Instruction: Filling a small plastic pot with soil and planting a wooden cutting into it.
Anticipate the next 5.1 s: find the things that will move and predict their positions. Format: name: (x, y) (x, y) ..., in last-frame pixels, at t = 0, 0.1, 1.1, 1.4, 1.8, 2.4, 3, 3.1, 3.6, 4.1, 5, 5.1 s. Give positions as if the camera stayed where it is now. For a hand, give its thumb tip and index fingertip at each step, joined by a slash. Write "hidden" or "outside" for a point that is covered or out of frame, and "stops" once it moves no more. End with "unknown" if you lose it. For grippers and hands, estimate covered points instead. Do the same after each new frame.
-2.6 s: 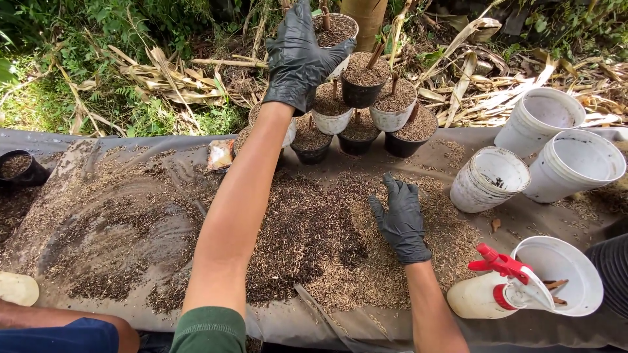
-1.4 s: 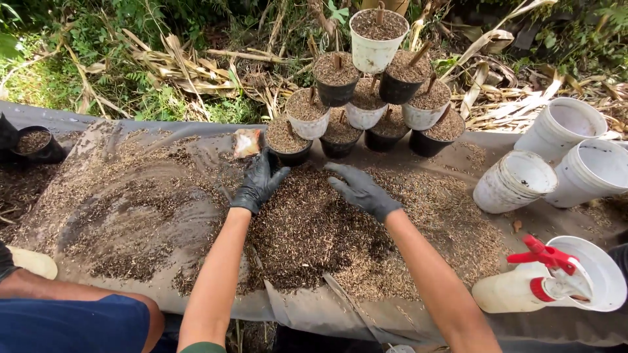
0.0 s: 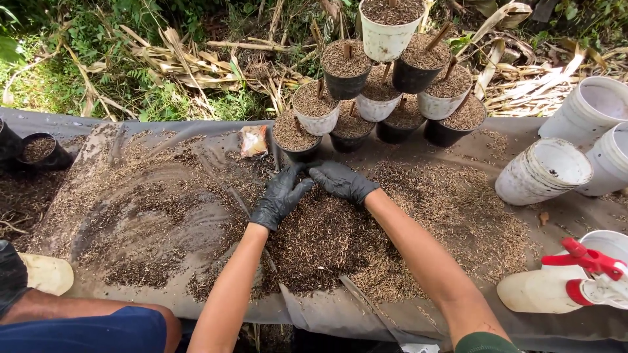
small orange and clear plastic packet: (254, 141) (254, 141) (254, 141) (254, 141) (257, 133) (223, 142) (217, 151) stops
left hand: (316, 178)/(312, 163) (314, 182)/(314, 172) (333, 179)/(333, 177) (303, 172)/(307, 167) (272, 136)/(243, 127) (246, 140)/(233, 132) (262, 140)/(263, 139) (260, 147)/(260, 138) (272, 158)/(279, 153) (277, 170)/(281, 162) (288, 188)/(290, 185) (293, 183)/(291, 183)
right hand: (304, 179)/(301, 168) (313, 185)/(309, 174) (354, 189)/(342, 184) (356, 194)/(345, 183) (356, 191)/(346, 179) (356, 195)/(345, 182) stops

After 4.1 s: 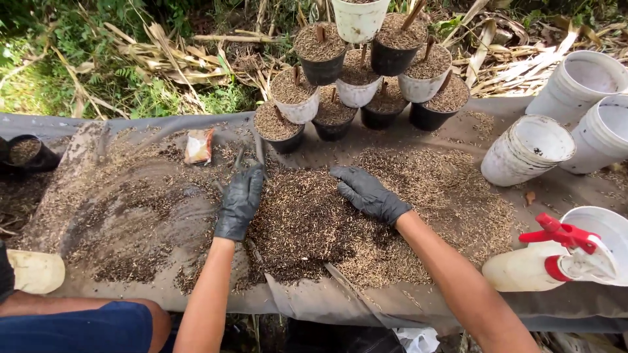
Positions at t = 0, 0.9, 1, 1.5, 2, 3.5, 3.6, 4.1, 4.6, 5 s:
pile of soil and rice husk mix: (306, 216) (312, 218) (313, 217) (335, 213) (368, 218) (347, 217) (353, 216) (384, 225) (354, 223) (359, 208)
left hand: (253, 163)/(259, 154) (265, 181)/(270, 177) (270, 174)/(270, 175) (324, 177)/(324, 165) (349, 198)/(347, 170) (293, 223)/(287, 202) (303, 219)/(296, 199) (388, 208)/(374, 181) (316, 254)/(292, 226) (331, 240)/(303, 216)
right hand: (338, 186)/(329, 174) (338, 188)/(330, 174) (339, 188)/(330, 173) (350, 174)/(335, 171) (396, 203)/(393, 179) (403, 247)/(407, 216) (402, 248)/(408, 217) (413, 245)/(420, 215) (393, 269)/(414, 221) (340, 273)/(334, 234)

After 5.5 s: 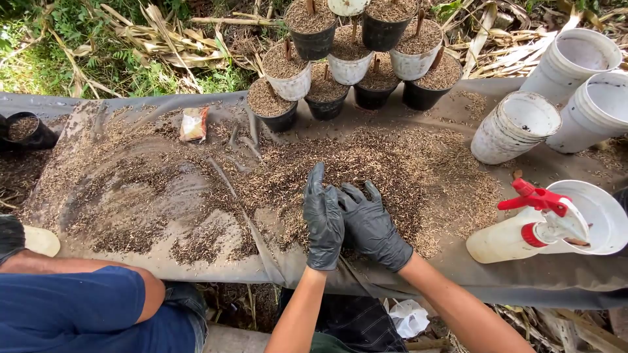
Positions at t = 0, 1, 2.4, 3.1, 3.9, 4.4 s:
pile of soil and rice husk mix: (353, 176) (355, 178) (347, 178) (361, 190) (362, 196) (353, 205)
left hand: (327, 184)/(311, 163) (300, 187)/(279, 169) (293, 227)/(279, 199) (352, 176)/(344, 171) (344, 160)/(334, 145) (361, 141)/(361, 123)
right hand: (329, 231)/(324, 200) (330, 231)/(325, 204) (329, 232)/(326, 206) (358, 224)/(358, 193) (401, 150)/(387, 145) (350, 196)/(349, 165)

